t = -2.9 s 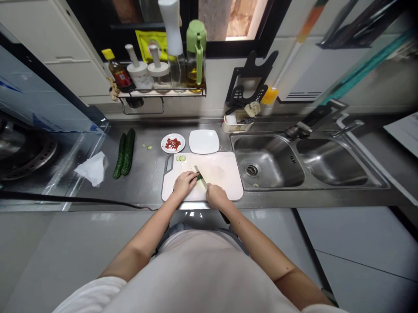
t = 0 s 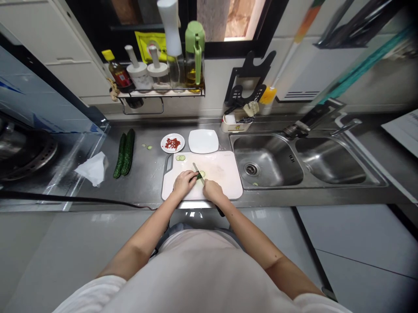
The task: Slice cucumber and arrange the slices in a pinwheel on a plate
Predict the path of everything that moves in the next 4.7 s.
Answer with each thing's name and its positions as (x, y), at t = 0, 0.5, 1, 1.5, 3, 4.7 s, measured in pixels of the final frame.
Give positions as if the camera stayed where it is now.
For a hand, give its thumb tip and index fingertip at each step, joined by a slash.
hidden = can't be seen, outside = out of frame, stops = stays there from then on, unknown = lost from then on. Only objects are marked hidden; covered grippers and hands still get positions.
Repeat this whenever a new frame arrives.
kitchen knife with black handle: (203, 180) (204, 181) (204, 181) (209, 192) (215, 180) (215, 180)
thin cucumber slice: (202, 174) (202, 174) (202, 174) (202, 174) (202, 174) (187, 161)
left hand: (196, 177)/(198, 174) (196, 177)/(199, 174) (196, 177)/(199, 174) (196, 177)/(198, 174) (196, 177)/(198, 173) (186, 160)/(184, 157)
right hand: (207, 186)/(204, 185) (207, 187)/(205, 185) (207, 188)/(205, 186) (213, 197)/(211, 196) (218, 186)/(217, 185) (218, 186)/(217, 186)

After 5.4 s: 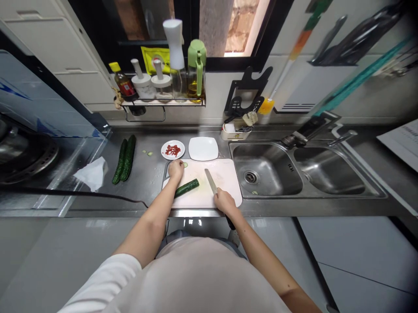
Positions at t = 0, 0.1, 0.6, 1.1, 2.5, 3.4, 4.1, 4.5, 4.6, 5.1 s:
kitchen knife with black handle: (214, 187) (214, 187) (213, 188) (210, 188) (204, 186) (206, 192) (205, 190) (204, 189) (202, 186) (205, 190)
left hand: (182, 164)/(183, 163) (182, 164)/(183, 163) (187, 174)/(187, 171) (192, 185)/(193, 182) (195, 184)/(198, 181) stops
right hand: (218, 195)/(216, 194) (218, 195)/(216, 194) (217, 196)/(216, 196) (214, 197)/(214, 195) (209, 195)/(208, 194) (211, 200)/(209, 200) (208, 197)/(207, 196) (207, 196)/(206, 194) (206, 193)/(204, 192) (207, 197)/(206, 196)

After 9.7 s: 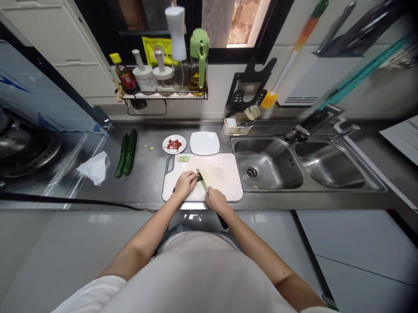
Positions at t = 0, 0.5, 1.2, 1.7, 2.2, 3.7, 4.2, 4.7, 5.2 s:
kitchen knife with black handle: (205, 187) (203, 182) (205, 185) (209, 192) (212, 183) (218, 185) (217, 183) (216, 181) (215, 173)
thin cucumber slice: hidden hidden hidden hidden (207, 176) (188, 160) stops
left hand: (196, 178)/(199, 176) (196, 178)/(199, 176) (197, 178)/(200, 176) (196, 177)/(199, 175) (191, 173)/(193, 168) (186, 159)/(186, 157) (188, 160)/(187, 158) (186, 161)/(186, 159) (192, 175)/(193, 174)
right hand: (209, 194)/(208, 193) (206, 189)/(205, 188) (208, 192)/(207, 191) (214, 198)/(213, 198) (220, 192)/(220, 187) (226, 195)/(226, 187) (225, 193)/(224, 186) (222, 187)/(222, 185) (218, 184)/(218, 184)

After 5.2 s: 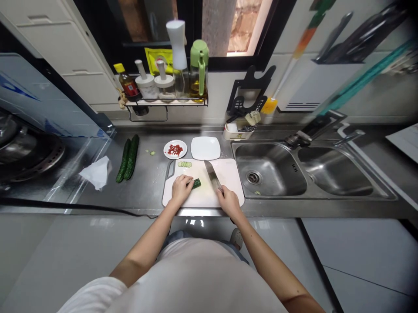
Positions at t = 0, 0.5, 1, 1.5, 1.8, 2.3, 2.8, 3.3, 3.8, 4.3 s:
kitchen knife with black handle: (215, 179) (208, 182) (207, 182) (206, 181) (205, 182) (205, 183) (205, 184) (208, 193) (205, 187) (207, 193)
left hand: (193, 181)/(193, 179) (198, 185)/(199, 181) (197, 184)/(198, 179) (197, 184)/(198, 180) (197, 185)/(200, 182) stops
right hand: (218, 190)/(218, 191) (212, 190)/(212, 190) (211, 190)/(211, 190) (211, 190)/(211, 190) (210, 191)/(209, 191) (209, 192)/(208, 192) (209, 194)/(208, 193) (213, 201)/(211, 201) (209, 195)/(207, 195) (211, 200)/(210, 200)

